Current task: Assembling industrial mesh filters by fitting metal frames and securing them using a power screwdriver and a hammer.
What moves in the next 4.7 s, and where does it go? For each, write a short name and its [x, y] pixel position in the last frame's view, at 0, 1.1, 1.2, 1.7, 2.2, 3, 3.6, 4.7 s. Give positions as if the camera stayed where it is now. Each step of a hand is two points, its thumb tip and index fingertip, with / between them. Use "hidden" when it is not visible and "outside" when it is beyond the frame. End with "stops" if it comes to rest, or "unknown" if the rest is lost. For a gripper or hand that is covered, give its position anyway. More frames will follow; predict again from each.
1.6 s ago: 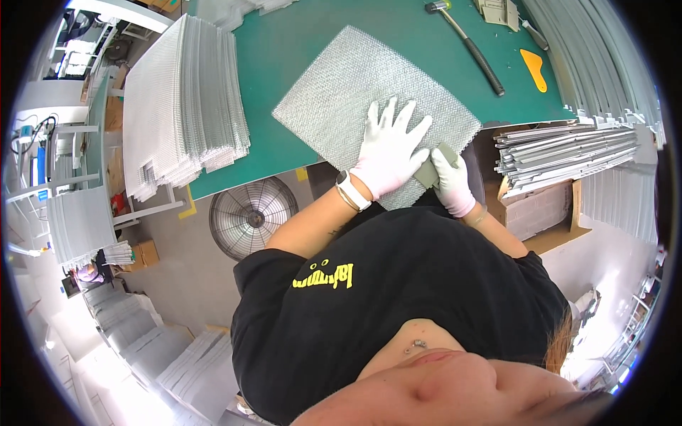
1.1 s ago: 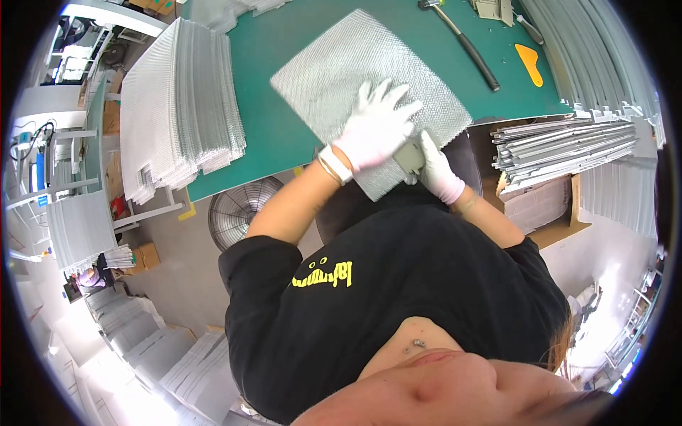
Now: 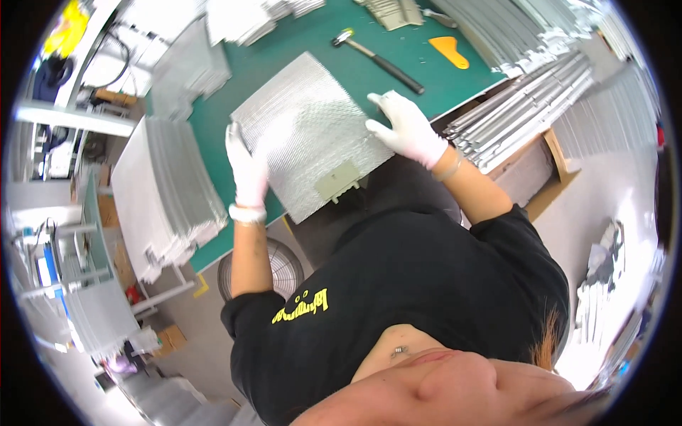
silver mesh sheet: [311, 133] [303, 122] [303, 122] [303, 122] [303, 122] [280, 100] [285, 95] [289, 91]
olive plastic latch plate: [338, 181] [326, 165] [326, 165] [326, 165] [326, 165] [293, 147] [296, 140] [307, 140]
aluminium frame strip: hidden [346, 157] [337, 184] [380, 258] [405, 197] [387, 170] [390, 166] [416, 175]
left hand: [271, 143]/[248, 125] [226, 208]/[249, 192] [175, 255]/[204, 236] [279, 230]/[305, 229] [362, 198]/[361, 187] [341, 114]/[346, 109] [339, 106]/[347, 101] [261, 180]/[250, 161]
right hand: [377, 127]/[379, 104] [454, 148]/[432, 144] [495, 126]/[472, 119] [391, 32]/[376, 45] [364, 125]/[356, 122] [377, 159]/[369, 132] [384, 160]/[376, 133] [367, 101]/[364, 97]

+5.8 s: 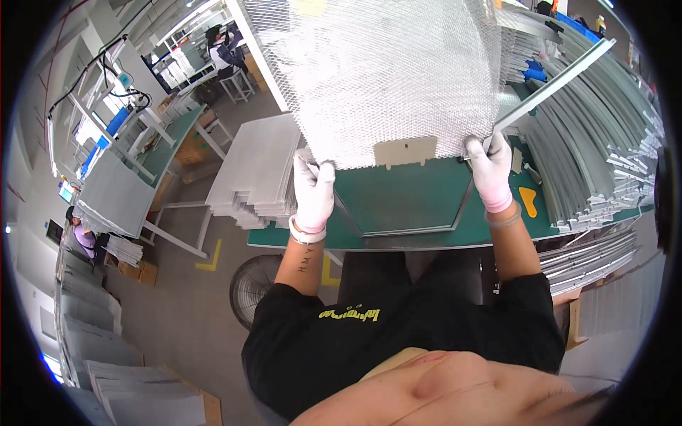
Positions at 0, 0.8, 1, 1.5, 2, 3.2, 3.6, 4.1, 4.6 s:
silver mesh sheet: [392, 75] [408, 79] [408, 85] [403, 107] [409, 122] [405, 179] [409, 238] [421, 275] [416, 241]
olive plastic latch plate: [405, 151] [412, 158] [411, 164] [410, 188] [410, 189] [404, 220] [396, 205] [413, 220] [403, 206]
aluminium frame strip: [408, 231] [406, 225] [406, 227] [408, 226] [405, 221] [406, 222] [397, 206] [418, 217] [401, 206]
left hand: [326, 160]/[316, 150] [346, 163]/[338, 151] [347, 165]/[340, 153] [350, 174]/[346, 158] [342, 156]/[337, 141] [339, 164]/[333, 145] [349, 270]/[371, 258] [401, 253]/[405, 239] [347, 252]/[376, 252]
right hand: [467, 138]/[467, 131] [474, 157]/[477, 143] [473, 162]/[473, 147] [476, 168]/[473, 147] [477, 153]/[477, 145] [487, 135]/[483, 121] [512, 234]/[507, 239] [507, 315]/[504, 287] [505, 262]/[500, 246]

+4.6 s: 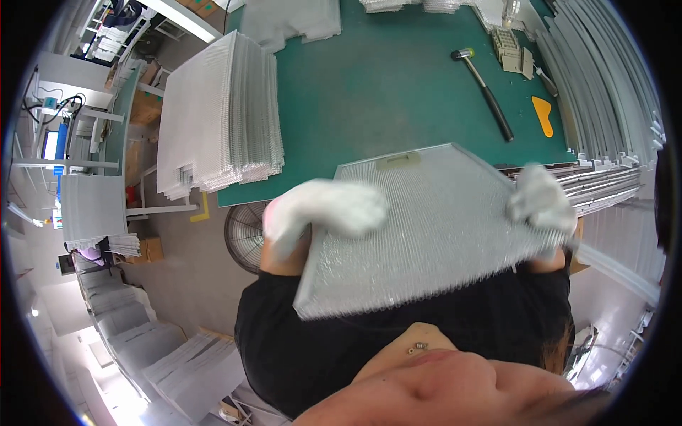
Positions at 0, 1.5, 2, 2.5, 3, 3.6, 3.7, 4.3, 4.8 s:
silver mesh sheet: [421, 218] [423, 229] [419, 228] [395, 133] [389, 88] [402, 73] [379, 78] [403, 114] [401, 120]
olive plastic latch plate: [399, 162] [400, 156] [397, 156] [393, 155] [387, 153] hidden hidden hidden [395, 166]
aluminium frame strip: [394, 154] [399, 146] [396, 147] [588, 98] [377, 159] [474, 92] [355, 165] [397, 160] [402, 170]
left hand: [324, 231]/[365, 212] [360, 185]/[374, 163] [367, 186]/[370, 169] [299, 160]/[308, 144] [286, 65]/[272, 57] [286, 56]/[280, 59] [290, 70]/[282, 67] [286, 124]/[289, 113] [283, 111]/[283, 99]
right hand: [539, 261]/[535, 227] [531, 257]/[534, 251] [536, 267]/[537, 249] [566, 116]/[534, 100] [402, 153]/[402, 139] [366, 153]/[349, 134] [387, 134]/[398, 107] [514, 72]/[532, 53] [513, 86]/[496, 50]

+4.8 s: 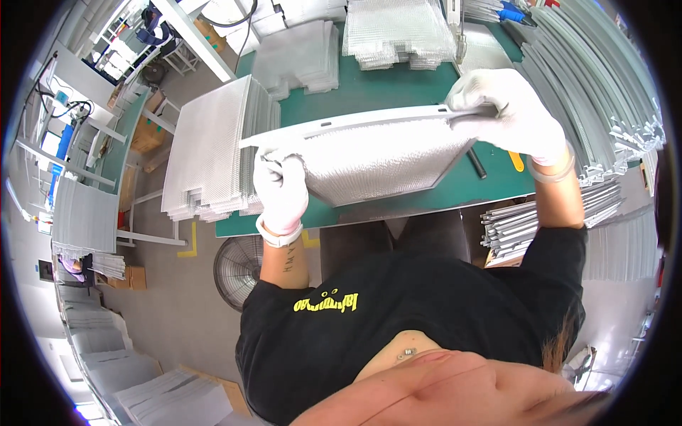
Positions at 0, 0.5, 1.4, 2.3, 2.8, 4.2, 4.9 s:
silver mesh sheet: [382, 160] [370, 166] [364, 156] [364, 162] [375, 160] [364, 109] [359, 105]
olive plastic latch plate: [378, 196] [371, 205] [364, 207] [364, 206] [375, 204] [303, 119] [305, 114]
aluminium frame strip: [384, 198] [371, 207] [365, 210] [365, 208] [376, 208] [298, 119] [296, 112]
black-handled mallet hammer: [475, 162] [475, 162] [475, 162] [475, 162] [475, 162] [495, 149] [497, 142]
left hand: [288, 155]/[289, 145] [310, 138]/[263, 113] [288, 129]/[266, 112] [296, 142]/[270, 129] [282, 143]/[262, 126] [442, 98]/[443, 91] [445, 98]/[435, 92]
right hand: [464, 125]/[450, 100] [415, 124]/[380, 109] [404, 107]/[356, 97] [420, 102]/[383, 63] [473, 114]/[461, 87] [486, 161]/[487, 141] [490, 154]/[488, 135]

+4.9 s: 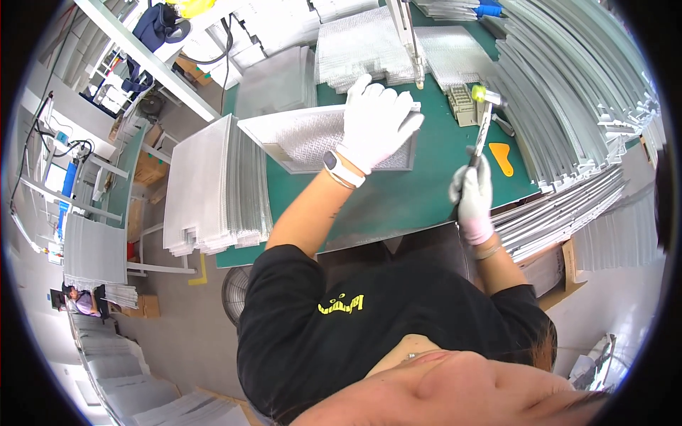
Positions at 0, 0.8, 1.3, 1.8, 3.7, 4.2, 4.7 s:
silver mesh sheet: [328, 136] [329, 142] [331, 153] [337, 144] [341, 198] [360, 228] [420, 256]
olive plastic latch plate: [277, 151] [274, 155] [279, 152] [285, 142] [297, 158] [326, 192] hidden
aluminium frame strip: [269, 151] [267, 154] [272, 152] [278, 142] [290, 153] [323, 178] [417, 238]
black-handled mallet hammer: [477, 151] [504, 124] [470, 166] stops
orange power screwdriver with screw feeder: [403, 21] [403, 21] [403, 21] [425, 35] [458, 58] [432, 78] [428, 125]
left hand: [414, 115]/[403, 111] [426, 119]/[408, 120] [433, 153]/[413, 151] [433, 133]/[426, 134] [381, 255]/[367, 257] [329, 199]/[311, 185] [399, 243]/[385, 239]
right hand: [469, 166]/[467, 146] [515, 152]/[504, 111] [466, 104]/[474, 71] outside outside outside [500, 62]/[465, 81]

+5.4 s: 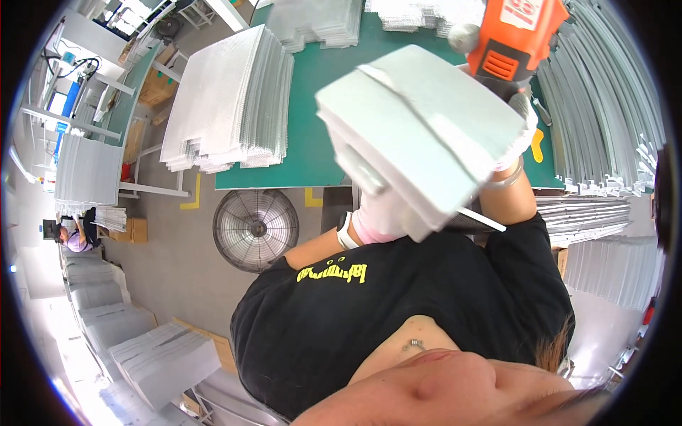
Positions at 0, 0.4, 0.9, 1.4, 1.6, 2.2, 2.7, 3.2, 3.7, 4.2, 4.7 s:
silver mesh sheet: hidden hidden [395, 143] [411, 122] [406, 123] [409, 101] [404, 85] [399, 76] [382, 75] [382, 74] [405, 116]
olive plastic latch plate: hidden hidden [424, 87] [457, 36] [430, 21] hidden hidden [337, 59] [323, 63] [323, 63] hidden
aluminium frame strip: [482, 219] [497, 222] [428, 70] [468, 20] [480, 149] [462, 85] [316, 54] [324, 53] [312, 62] [312, 61] [428, 181]
black-handled mallet hammer: [508, 140] [508, 140] [508, 140] [508, 140] [508, 140] [508, 140] [518, 135] [511, 168] [643, 168] [539, 135] [504, 144]
orange power screwdriver with screw feeder: [506, 59] [503, 57] hidden hidden hidden hidden [577, 60] [577, 60] hidden hidden hidden
left hand: [431, 210]/[435, 184] [419, 211]/[425, 174] [408, 84]/[392, 67] [454, 21]/[429, 8] [421, 7]/[390, 2] [445, 99]/[458, 72] [469, 83]/[471, 72] [470, 82]/[470, 71] [488, 93]/[475, 66] [492, 92]/[479, 66] [414, 91]/[418, 86]
right hand: [516, 97]/[429, 56] [542, 102]/[432, 45] unknown

